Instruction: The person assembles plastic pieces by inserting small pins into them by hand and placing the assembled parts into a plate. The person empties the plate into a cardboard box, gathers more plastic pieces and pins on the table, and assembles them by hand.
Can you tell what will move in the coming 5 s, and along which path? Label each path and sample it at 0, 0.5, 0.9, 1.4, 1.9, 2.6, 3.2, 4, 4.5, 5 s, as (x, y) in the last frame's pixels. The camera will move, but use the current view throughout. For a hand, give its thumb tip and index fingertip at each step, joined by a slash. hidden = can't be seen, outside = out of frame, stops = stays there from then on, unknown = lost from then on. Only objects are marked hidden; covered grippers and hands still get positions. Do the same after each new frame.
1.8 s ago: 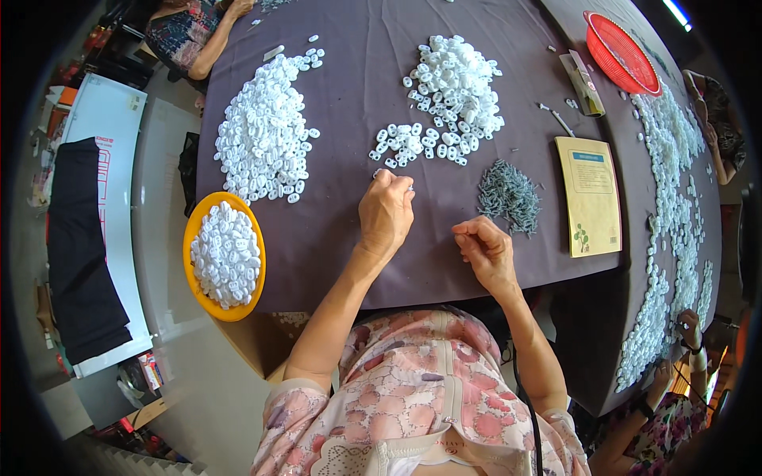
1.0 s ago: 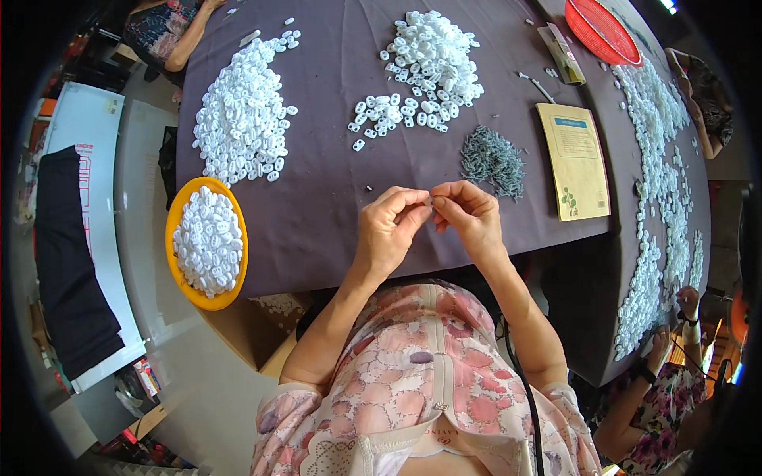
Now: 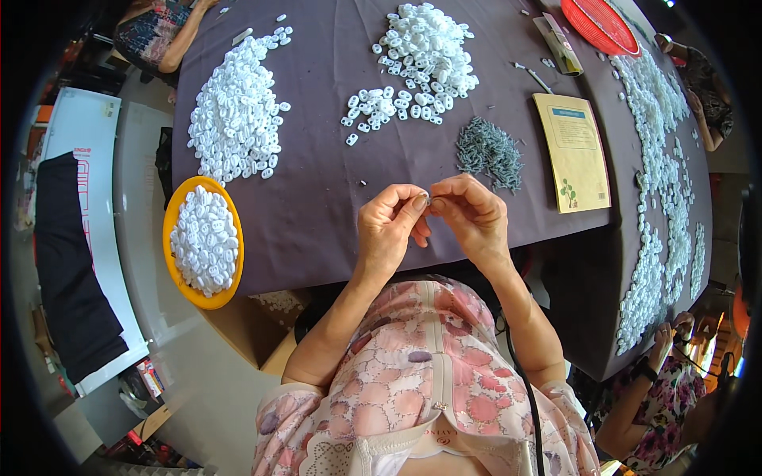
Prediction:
white oval plastic piece: (424, 195) (424, 196) (425, 197) (419, 199) (369, 189) (395, 189) (404, 191) (411, 191) stops
white oval plastic piece: hidden hidden hidden hidden (401, 107) (408, 169) (411, 188) (428, 180) (424, 184) (421, 184)
small gray pin: (429, 199) (428, 201) (429, 200) (423, 197) (373, 187) (399, 185) (407, 187) (417, 188) (415, 195) hidden
left hand: (423, 195)/(429, 196) (422, 195)/(427, 197) (423, 195)/(427, 198) (419, 199)/(423, 199) (365, 190)/(368, 188) (389, 189)/(393, 188) (399, 188)/(403, 188) (408, 191)/(410, 190) stops
right hand: (440, 203)/(437, 194) (439, 203)/(436, 195) (438, 201)/(435, 193) (428, 198)/(428, 187) (401, 113)/(395, 101) (413, 165)/(410, 159) (419, 189)/(410, 185) (435, 184)/(427, 173) (427, 189)/(422, 177) (424, 190)/(421, 179)

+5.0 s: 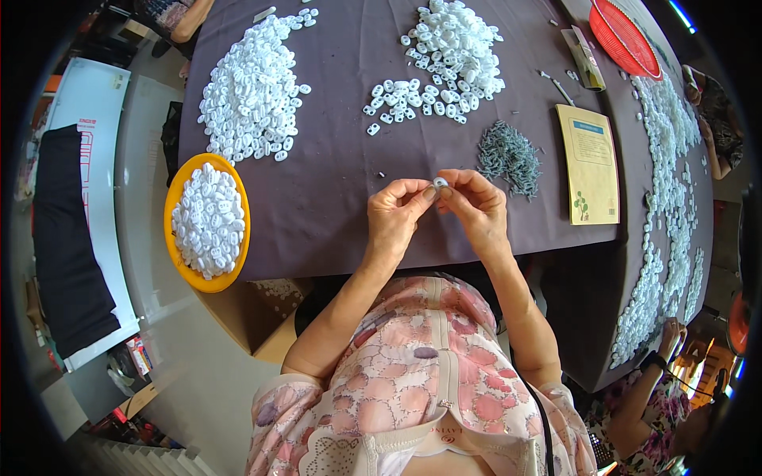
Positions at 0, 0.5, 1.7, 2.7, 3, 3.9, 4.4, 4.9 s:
white oval plastic piece: (432, 189) (433, 188) (436, 200) (427, 201) (410, 203) hidden hidden hidden
white oval plastic piece: (439, 182) (437, 183) (438, 196) (427, 199) (411, 198) hidden hidden hidden
white oval plastic piece: (373, 129) (373, 129) (373, 129) (373, 129) (373, 129) (373, 129) (393, 144) (416, 162)
left hand: (428, 187)/(431, 187) (431, 185)/(435, 186) (426, 184)/(437, 192) (422, 193)/(430, 200) (400, 195)/(408, 197) (246, 183)/(247, 182) (373, 131)/(370, 129) (439, 187)/(442, 181)
right hand: (443, 188)/(440, 176) (446, 187)/(439, 175) (433, 207)/(435, 186) (431, 206)/(430, 193) (456, 208)/(458, 197) (497, 182)/(500, 184) (488, 195)/(486, 190) (448, 191)/(448, 186)

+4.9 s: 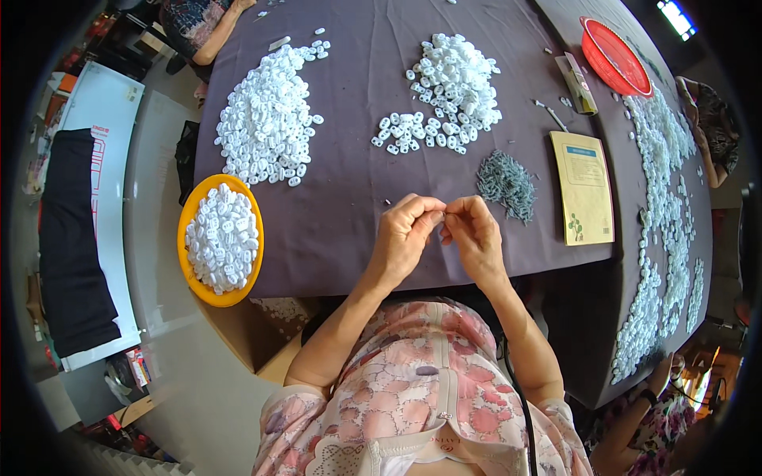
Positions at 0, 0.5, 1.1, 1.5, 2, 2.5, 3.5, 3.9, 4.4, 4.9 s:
white oval plastic piece: (420, 191) (444, 210) (449, 214) (445, 220) (423, 203) (409, 196) (426, 208) (429, 210) (427, 208) (438, 210)
white oval plastic piece: (441, 139) (441, 139) (441, 139) (441, 139) (441, 139) (437, 139) (450, 191) (437, 201) (430, 202) (440, 207)
small gray pin: (444, 212) (448, 213) (452, 216) (448, 221) (427, 203) (413, 193) (430, 204) (432, 209) hidden hidden
left hand: (441, 213)/(444, 207) (445, 213)/(444, 212) (446, 214)/(450, 214) (446, 220)/(448, 218) (420, 203)/(423, 202) (405, 196)/(408, 197) (420, 207)/(424, 207) (427, 208)/(430, 207) (426, 204)/(430, 206) (430, 210)/(434, 211)
right hand: (450, 216)/(449, 212) (453, 216)/(456, 216) (459, 217)/(459, 206) (452, 223)/(454, 213) (434, 208)/(433, 193) (442, 142)/(441, 137) (455, 195)/(453, 188) (444, 203)/(442, 194) (439, 208)/(438, 201) (442, 222)/(444, 199)

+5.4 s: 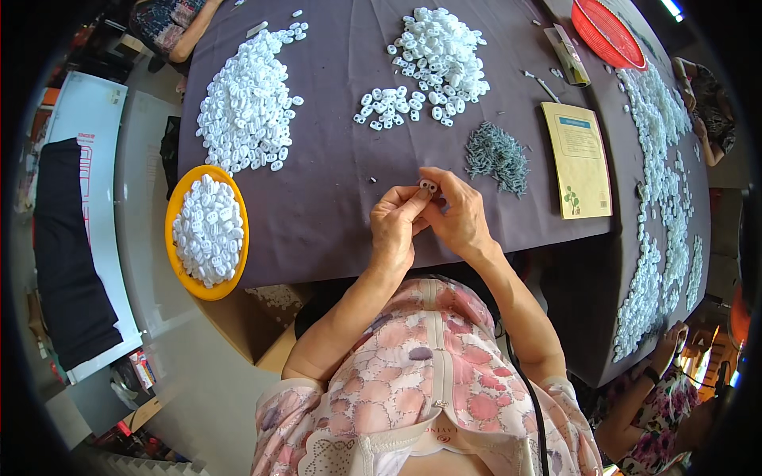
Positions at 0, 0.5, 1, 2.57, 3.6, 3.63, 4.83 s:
left hand: (422, 187)/(427, 191) (418, 186)/(427, 192) (418, 194)/(423, 199) (205, 214)/(210, 223) (377, 128)/(373, 123) (377, 128)/(373, 123) (423, 184)/(423, 179)
right hand: (431, 197)/(426, 175) (427, 199)/(424, 179) (424, 209)/(424, 194) (482, 181)/(476, 174) (468, 198)/(465, 191) (468, 199)/(464, 192) (436, 187)/(434, 175)

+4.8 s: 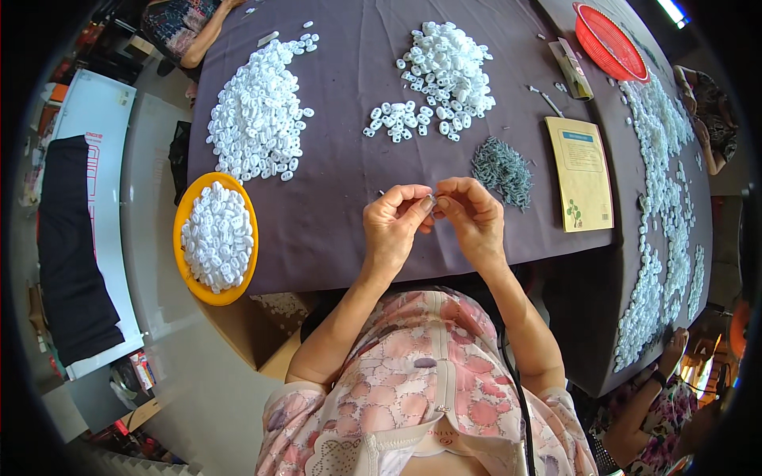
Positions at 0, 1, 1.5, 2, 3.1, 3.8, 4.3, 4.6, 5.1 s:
white oval plastic piece: (431, 200) (405, 193) (399, 195) (421, 195) (430, 204) (431, 200) (431, 198) (435, 200) (438, 207)
white oval plastic piece: (444, 127) (444, 127) (448, 128) (437, 165) (445, 191) (435, 196) (434, 194) (438, 197) (439, 203)
small gray pin: (435, 199) (407, 188) (401, 190) (423, 188) (432, 203) hidden hidden hidden hidden
left hand: (430, 197)/(431, 192) (403, 191)/(401, 186) (396, 194)/(395, 189) (417, 193)/(416, 188) (426, 201)/(426, 196) (431, 200)/(431, 197) (427, 198)/(426, 194) (430, 197)/(430, 196) (430, 195)/(432, 196)
right hand: (442, 200)/(441, 189) (428, 169)/(426, 160) (448, 130)/(447, 123) (445, 163)/(444, 156) (447, 192)/(439, 183) (442, 197)/(437, 191) (437, 210)/(435, 190) stops

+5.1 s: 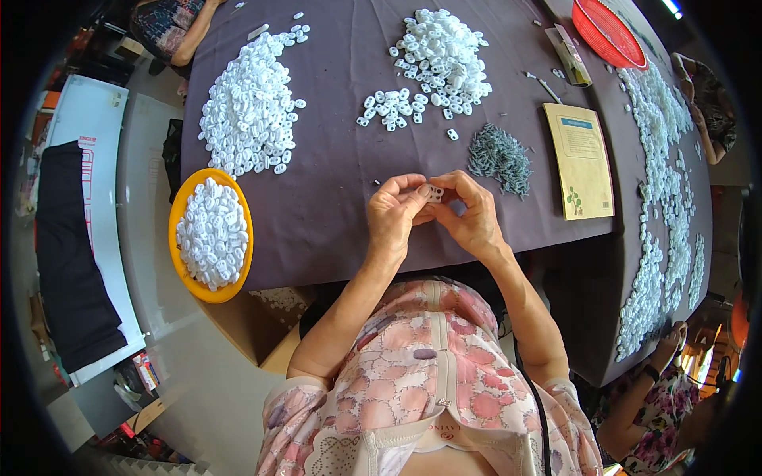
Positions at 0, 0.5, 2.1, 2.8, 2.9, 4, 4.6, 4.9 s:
white oval plastic piece: (435, 196) (439, 199) (433, 204) (216, 217) (217, 219) hidden hidden hidden
white oval plastic piece: (436, 193) (440, 196) (434, 203) (218, 215) (218, 216) hidden hidden hidden
left hand: (426, 185)/(429, 186) (430, 188)/(433, 185) (423, 196)/(425, 196) (210, 217)/(209, 210) (209, 218)/(207, 212) outside (452, 147)/(456, 143) (451, 138)/(456, 130)
right hand: (435, 205)/(436, 183) (434, 205)/(437, 182) (433, 209)/(432, 193) (481, 184)/(478, 178) (480, 185)/(477, 179) (476, 190)/(480, 188) (528, 150)/(523, 146) (487, 204)/(482, 199)

